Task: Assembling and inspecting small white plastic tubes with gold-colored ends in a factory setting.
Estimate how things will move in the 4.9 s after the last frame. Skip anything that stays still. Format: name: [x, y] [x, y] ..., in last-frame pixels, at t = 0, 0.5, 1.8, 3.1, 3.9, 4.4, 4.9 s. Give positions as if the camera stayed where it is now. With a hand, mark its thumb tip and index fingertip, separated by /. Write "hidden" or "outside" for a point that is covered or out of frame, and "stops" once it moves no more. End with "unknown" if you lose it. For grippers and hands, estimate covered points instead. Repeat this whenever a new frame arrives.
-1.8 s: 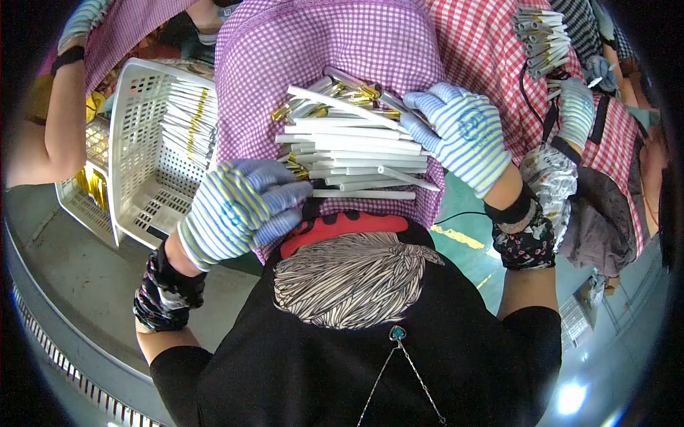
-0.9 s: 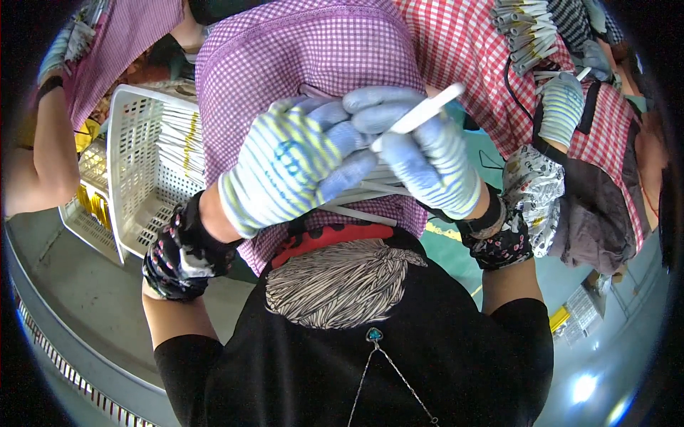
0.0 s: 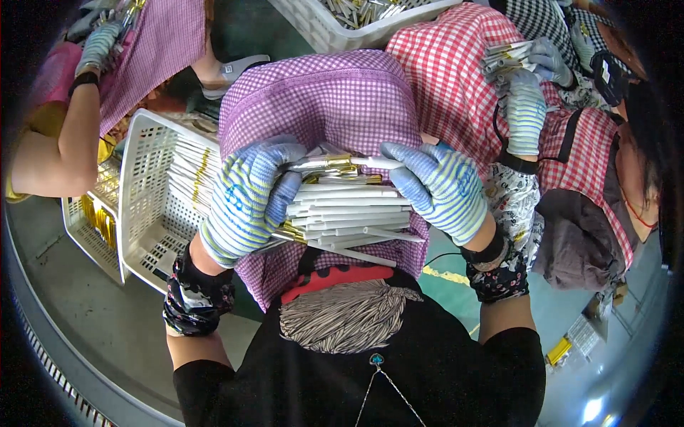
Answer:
white plastic tube: [383, 163] [360, 218] [365, 227] hidden hidden hidden hidden
clear cap with gold end: [318, 162] [305, 223] [298, 225] hidden hidden hidden hidden
white plastic tube: hidden hidden hidden [422, 173] [367, 218] [366, 248] [349, 237]
clear cap with gold end: hidden hidden hidden [331, 169] [298, 219] [311, 249] [291, 245]
left hand: [294, 178]/[299, 156] [300, 236]/[303, 210] [285, 248]/[301, 227] [335, 184]/[341, 155] [304, 233]/[314, 202] [302, 262]/[315, 249] [275, 243]/[296, 230]
right hand: [392, 174]/[388, 147] [379, 221]/[367, 193] [412, 232]/[417, 224] [468, 148]/[429, 174] [405, 222]/[390, 203] [391, 253]/[382, 236] [389, 191]/[386, 169]

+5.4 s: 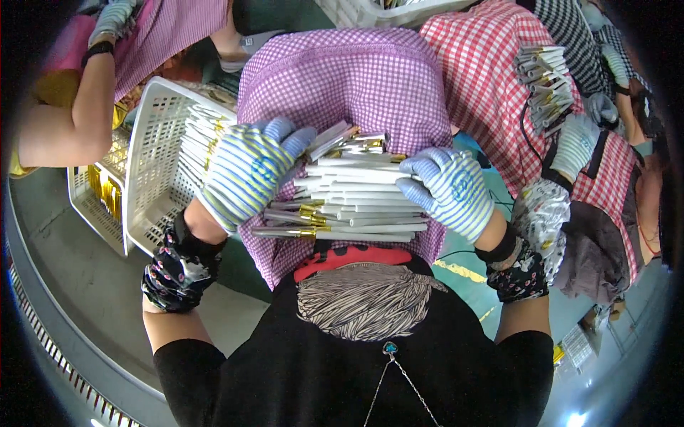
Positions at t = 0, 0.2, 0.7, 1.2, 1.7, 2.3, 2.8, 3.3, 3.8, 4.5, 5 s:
white plastic tube: [361, 162] [397, 163] [410, 122] [406, 131] [416, 90] [377, 202] [373, 240] [377, 234] [377, 234] hidden hidden
clear cap with gold end: hidden hidden hidden hidden [339, 121] [320, 200] [329, 239] [301, 217] [301, 217] hidden hidden
white plastic tube: hidden hidden hidden hidden hidden hidden hidden hidden [361, 169] [369, 176] [376, 227]
clear cap with gold end: hidden hidden hidden hidden hidden hidden hidden hidden hidden [314, 179] [329, 228]
left hand: [291, 157]/[304, 135] [293, 155]/[301, 137] [331, 158]/[338, 136] [330, 145]/[325, 127] [346, 135]/[352, 99] [319, 217]/[337, 181] [315, 239]/[338, 214] [306, 177]/[315, 155] [320, 160]/[324, 133] [317, 191]/[319, 166] [327, 243]/[332, 213]
right hand: [403, 187]/[409, 167] [416, 177]/[421, 162] [414, 149]/[424, 130] [395, 138]/[400, 114] [423, 120]/[416, 88] [407, 208]/[395, 177] [399, 241]/[390, 222] [392, 187]/[396, 157] [390, 195]/[400, 176] [413, 201]/[401, 174] [395, 239]/[392, 218]

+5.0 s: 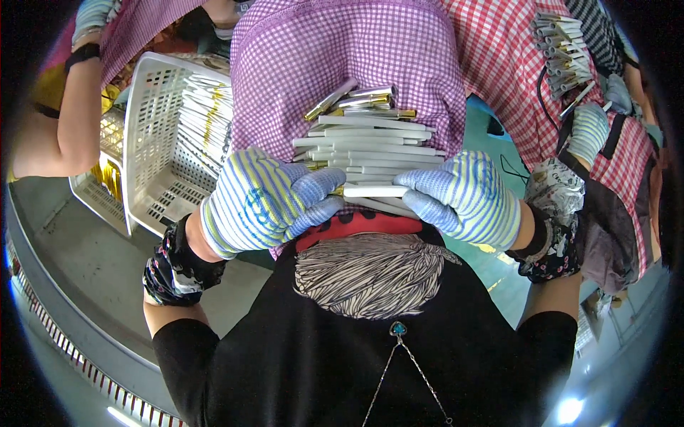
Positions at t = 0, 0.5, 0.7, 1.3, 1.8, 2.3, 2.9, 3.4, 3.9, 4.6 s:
white tube with gold and clear cap: hidden [364, 179] [356, 163] [350, 144] [366, 96] [347, 103] [334, 99] [341, 125] [341, 125] [339, 151]
white plastic tube: hidden [373, 121] [373, 121] [396, 116] [424, 110] [453, 71] [375, 109] [372, 183] [369, 218] hidden
clear cap with gold end: hidden hidden hidden hidden [355, 78] [319, 76] [308, 134] [329, 188] [341, 224] hidden
left hand: [330, 209]/[335, 176] [294, 218]/[310, 190] [308, 173]/[319, 151] [364, 108]/[358, 91] [350, 93]/[354, 70] [329, 86]/[336, 53] [321, 152]/[317, 119] [323, 205]/[326, 182] [337, 235]/[344, 211] [306, 187]/[314, 162]
right hand: [403, 205]/[401, 182] [433, 142]/[435, 119] [427, 139]/[428, 120] [427, 152]/[437, 135] [470, 121]/[478, 114] [456, 82]/[468, 72] [396, 125]/[385, 85] [388, 189]/[385, 157] [374, 228]/[385, 209] [392, 199]/[388, 156]

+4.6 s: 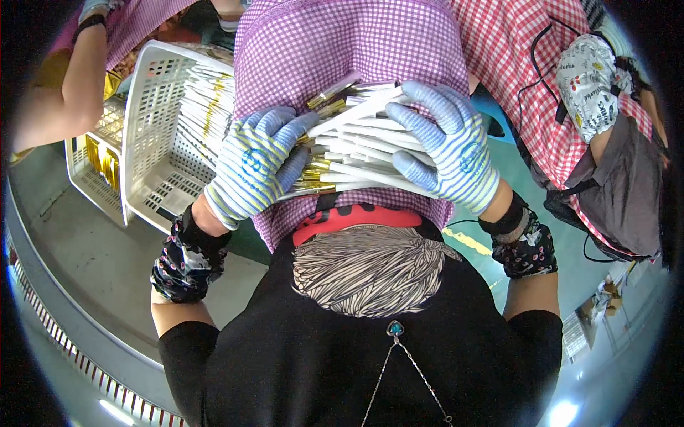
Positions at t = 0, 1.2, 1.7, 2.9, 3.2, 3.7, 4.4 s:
bunch of capped white tubes: [347, 171] [340, 165] [334, 151] [174, 115] [196, 144] [194, 161] [198, 128]
left hand: [302, 151]/[310, 121] [281, 184]/[280, 148] [266, 188]/[265, 148] [159, 106]/[177, 88] [198, 137]/[202, 138] [224, 144]/[218, 138] [213, 118]/[210, 109]
right hand: [399, 160]/[391, 107] [405, 194]/[401, 143] [400, 167]/[400, 106] outside/[323, 5] outside/[345, 14] outside/[351, 12] [406, 157]/[417, 130]

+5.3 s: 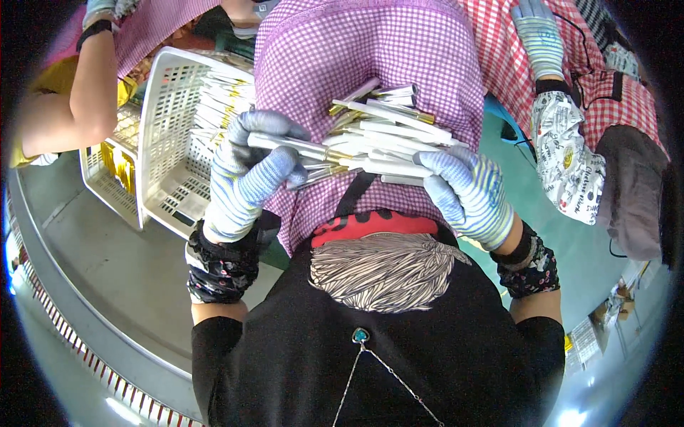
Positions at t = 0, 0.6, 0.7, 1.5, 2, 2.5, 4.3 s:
white plastic tube: [393, 168] [403, 158] [391, 164] [397, 191] [396, 194] [391, 158] [391, 158]
clear cap with gold end: [299, 148] [293, 157] [295, 153] [312, 187] [326, 202] [324, 185] hidden
white plastic tube: [393, 117] [393, 117] [393, 117] [393, 117] [393, 117] [393, 117] [397, 65]
left hand: [286, 157]/[280, 129] [287, 171]/[277, 150] [287, 172]/[274, 152] [318, 203]/[332, 176] [311, 220]/[330, 194] [303, 178]/[301, 159] [318, 177]/[325, 149]
right hand: [425, 180]/[420, 159] [436, 173]/[430, 147] [433, 175]/[427, 151] [427, 194]/[428, 169] [432, 181]/[423, 159] [426, 121]/[427, 98] [431, 94]/[431, 82]

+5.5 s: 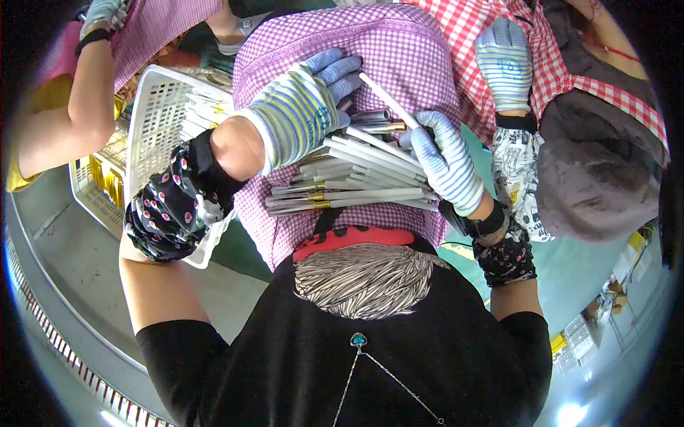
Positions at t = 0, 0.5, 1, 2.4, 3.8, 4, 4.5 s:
white plastic tube: [393, 104] [408, 102] [404, 106] [371, 208] hidden hidden hidden
clear cap with gold end: hidden hidden [315, 124] [305, 206] hidden hidden hidden
white plastic tube: hidden hidden hidden [375, 144] [446, 175] [446, 168] [396, 169]
clear cap with gold end: hidden hidden hidden hidden [360, 168] [362, 167] [323, 165]
left hand: [332, 122]/[347, 109] [330, 135]/[331, 126] [301, 129]/[316, 98] [301, 215]/[314, 190] [363, 178]/[365, 159] [359, 178]/[360, 161] [337, 176]/[332, 157]
right hand: [413, 135]/[411, 126] [425, 134]/[417, 124] [427, 137]/[423, 125] [411, 161]/[406, 148] [430, 175]/[422, 165] [435, 173]/[422, 161] [431, 169]/[432, 139]

